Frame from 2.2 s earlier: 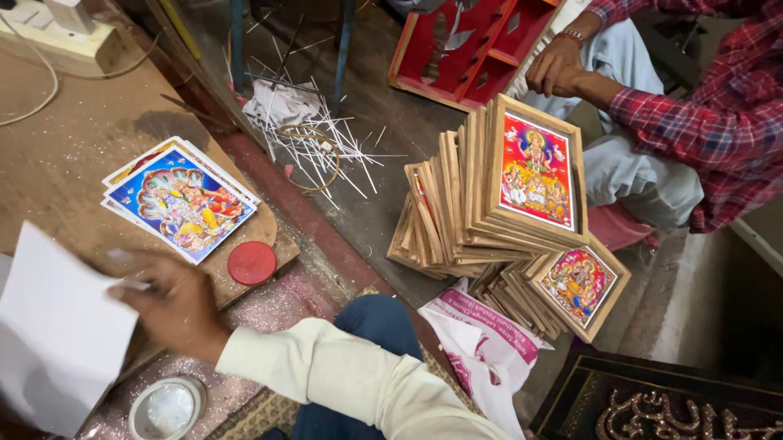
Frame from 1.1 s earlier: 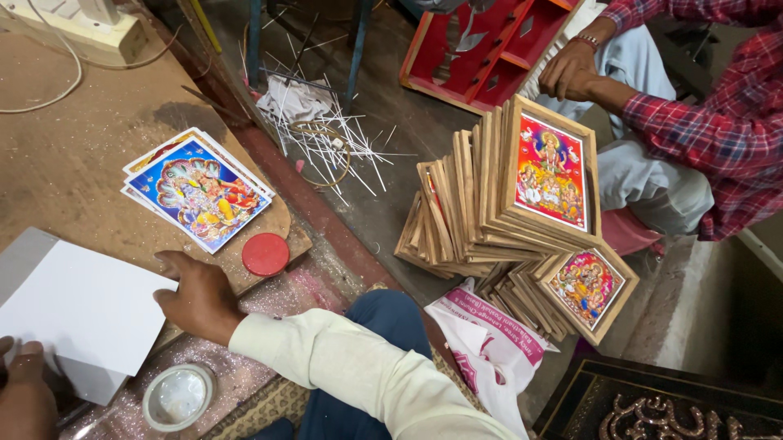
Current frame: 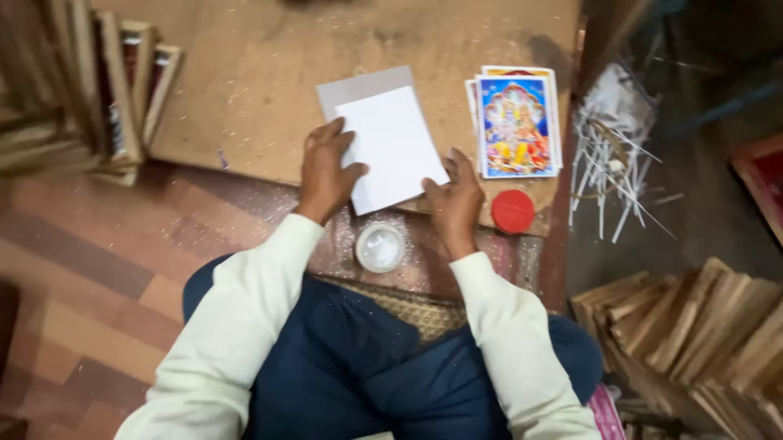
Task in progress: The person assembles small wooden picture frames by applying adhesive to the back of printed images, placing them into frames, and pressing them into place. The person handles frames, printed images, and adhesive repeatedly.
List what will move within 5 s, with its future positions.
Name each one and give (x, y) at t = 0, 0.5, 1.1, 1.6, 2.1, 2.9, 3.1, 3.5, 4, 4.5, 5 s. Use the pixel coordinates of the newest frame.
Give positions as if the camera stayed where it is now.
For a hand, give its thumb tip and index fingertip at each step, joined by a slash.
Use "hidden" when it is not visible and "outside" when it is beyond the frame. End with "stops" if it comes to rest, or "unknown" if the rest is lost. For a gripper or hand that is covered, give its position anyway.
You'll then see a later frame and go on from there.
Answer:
blue deity print with white back: (391, 149) (383, 140) (392, 137) (392, 137) (389, 132) (389, 136) stops
left hand: (362, 169)/(349, 135) (371, 168)/(355, 128) (376, 151)/(361, 121) (369, 141)/(363, 125) (359, 146)/(355, 117) (376, 173)/(363, 124) (375, 173)/(361, 124) (371, 176)/(356, 130) (379, 176)/(360, 134) (369, 179)/(352, 122) (371, 179)/(360, 133)
right hand: (424, 184)/(452, 151) (470, 182)/(473, 156) (396, 278)/(393, 238) (407, 261)/(405, 236) (389, 273)/(393, 231) (387, 263)/(389, 252) (382, 271)/(386, 252) (380, 276)/(387, 249) (384, 280)/(381, 252) (419, 167)/(413, 149) (394, 163)/(394, 141)

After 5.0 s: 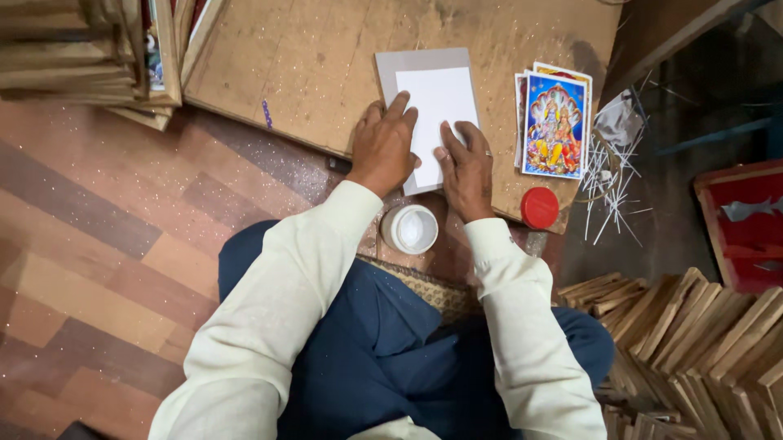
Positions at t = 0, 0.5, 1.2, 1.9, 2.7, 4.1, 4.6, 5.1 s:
left hand: (414, 164)/(413, 116) (416, 162)/(412, 119) (406, 148)/(407, 130) (413, 152)/(411, 126) (417, 166)/(412, 123) (417, 162)/(411, 119) stops
right hand: (440, 151)/(444, 129) (477, 92)/(475, 77) (452, 91)/(448, 75) (458, 88)/(454, 74) (481, 137)/(480, 119) (441, 196)/(438, 179) (487, 179)/(489, 164) (456, 116)/(459, 95)

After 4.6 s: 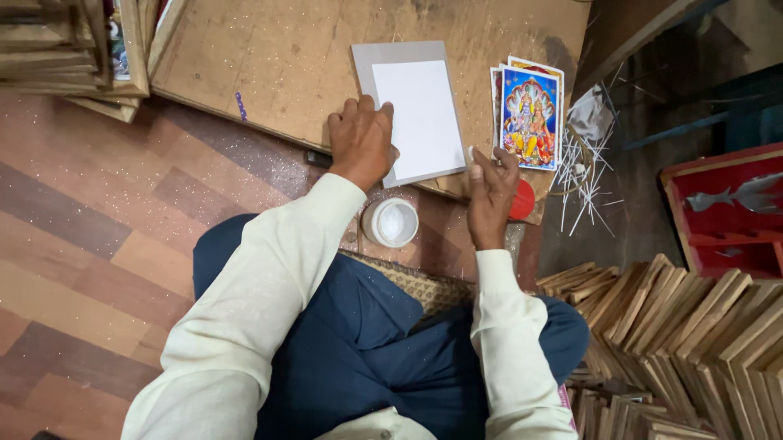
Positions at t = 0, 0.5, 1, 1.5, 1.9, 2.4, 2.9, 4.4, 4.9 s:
blue deity print with white back: (418, 120) (413, 119) (418, 119) (418, 127) (509, 116) (547, 96) (487, 98) (394, 118) (391, 119)
wooden frame with grey backing: (409, 112) (409, 112) (409, 112) (409, 112) (407, 97) (404, 123) (398, 124) (393, 120) (393, 120)
left hand: (392, 154)/(387, 113) (393, 150)/(387, 115) (393, 151)/(389, 117) (391, 147)/(376, 122) (382, 162)/(373, 163) (439, 188)/(448, 182) (395, 182)/(397, 183) (347, 86)/(342, 73) (383, 151)/(383, 119)
right hand: (462, 170)/(465, 155) (431, 108)/(433, 87) (461, 142)/(481, 108) (428, 180)/(429, 159) (538, 166)/(576, 147) (566, 158)/(608, 148) (523, 152)/(537, 134) (424, 160)/(442, 150) (420, 162)/(458, 152)

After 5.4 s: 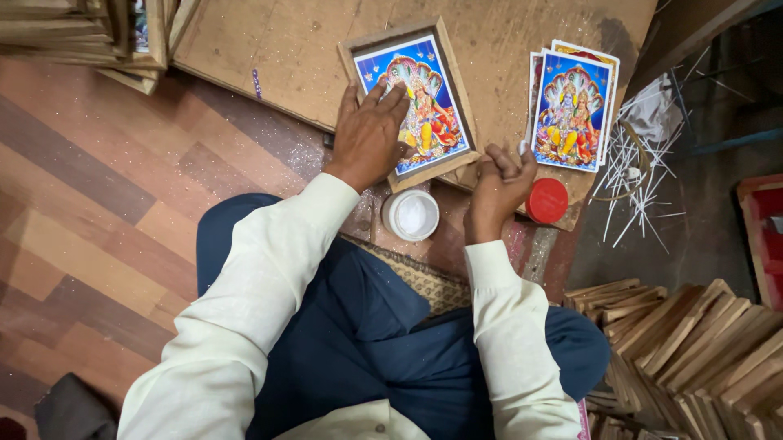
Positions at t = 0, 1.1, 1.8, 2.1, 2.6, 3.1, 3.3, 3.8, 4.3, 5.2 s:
left hand: (408, 152)/(406, 96) (386, 115)/(386, 91) (438, 103)/(429, 52) (441, 79)/(425, 30) (392, 103)/(367, 67) (373, 93)/(370, 82) (373, 99)/(370, 87) (388, 92)/(381, 72) (445, 154)/(438, 62) (452, 105)/(439, 55)
right hand: (486, 159)/(523, 144) (401, 167)/(469, 120) (405, 169)/(463, 116) (402, 166)/(463, 120) (397, 165)/(467, 121) (400, 102)/(451, 45) (392, 107)/(445, 49) (413, 159)/(471, 90) (447, 171)/(498, 122) (442, 170)/(490, 121)

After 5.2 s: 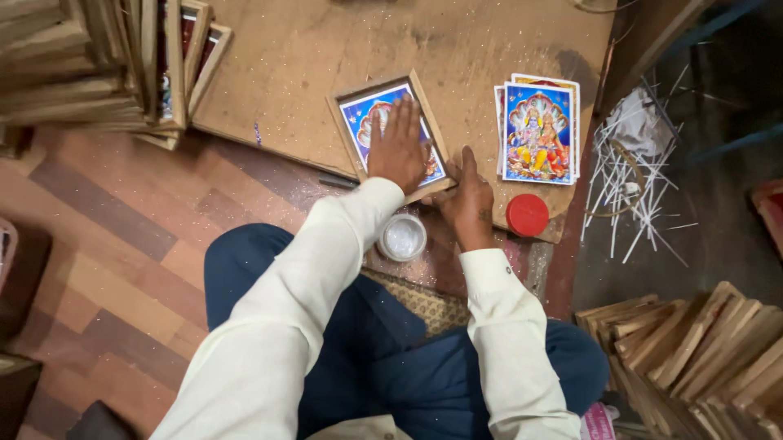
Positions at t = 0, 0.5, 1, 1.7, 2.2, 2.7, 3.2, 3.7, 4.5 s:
blue deity print with white back: (393, 138) (392, 138) (393, 136) outside outside outside hidden hidden hidden
wooden frame with grey backing: (391, 139) (391, 138) (391, 138) outside outside outside hidden hidden hidden
blue deity print with white back: (538, 133) (538, 133) (538, 133) (538, 133) (538, 133) (538, 133) (538, 133) (537, 134) (492, 111)
left hand: (429, 137)/(413, 97) (417, 122)/(399, 84) (418, 198)/(415, 171) outside unknown
right hand: (430, 196)/(468, 148) (431, 196)/(469, 149) (433, 187)/(467, 144) (447, 195)/(466, 161) (430, 205)/(450, 162) (464, 185)/(507, 146) (516, 180)/(574, 147) (507, 177)/(531, 149) (494, 170)/(507, 140)

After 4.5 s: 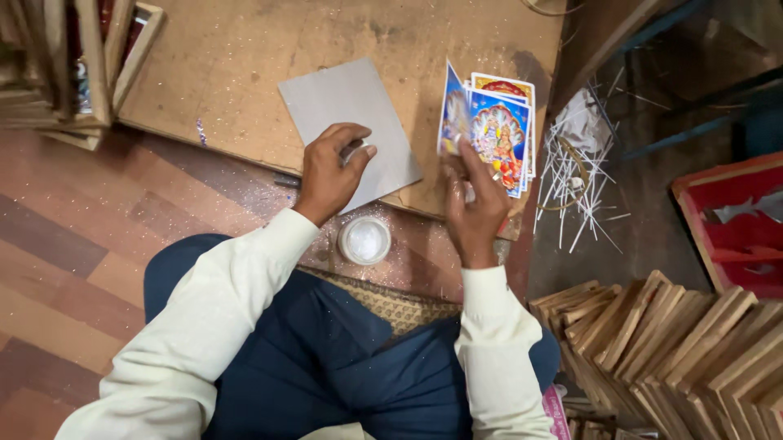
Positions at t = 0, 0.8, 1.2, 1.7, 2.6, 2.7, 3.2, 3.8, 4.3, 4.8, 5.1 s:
blue deity print with white back: (455, 112) (364, 135) (358, 135) (356, 132) (354, 135) (352, 136) (350, 135) (353, 133) stops
left hand: (367, 145)/(364, 130) (341, 177)/(334, 131) (341, 178)/(329, 129) (342, 170)/(330, 132) (338, 162)/(331, 134) (331, 154)/(329, 136) (334, 164)/(335, 151) (329, 155)/(321, 107) (326, 161)/(331, 142) stops
right hand: (457, 172)/(470, 144) (415, 174)/(445, 151) (408, 166)/(409, 146) (386, 155)/(366, 129) (395, 103)/(377, 77) (393, 103)/(374, 77) (339, 121)/(316, 97) (365, 159)/(341, 144) (412, 144)/(389, 115) (383, 208)/(364, 170) (394, 205)/(373, 167)

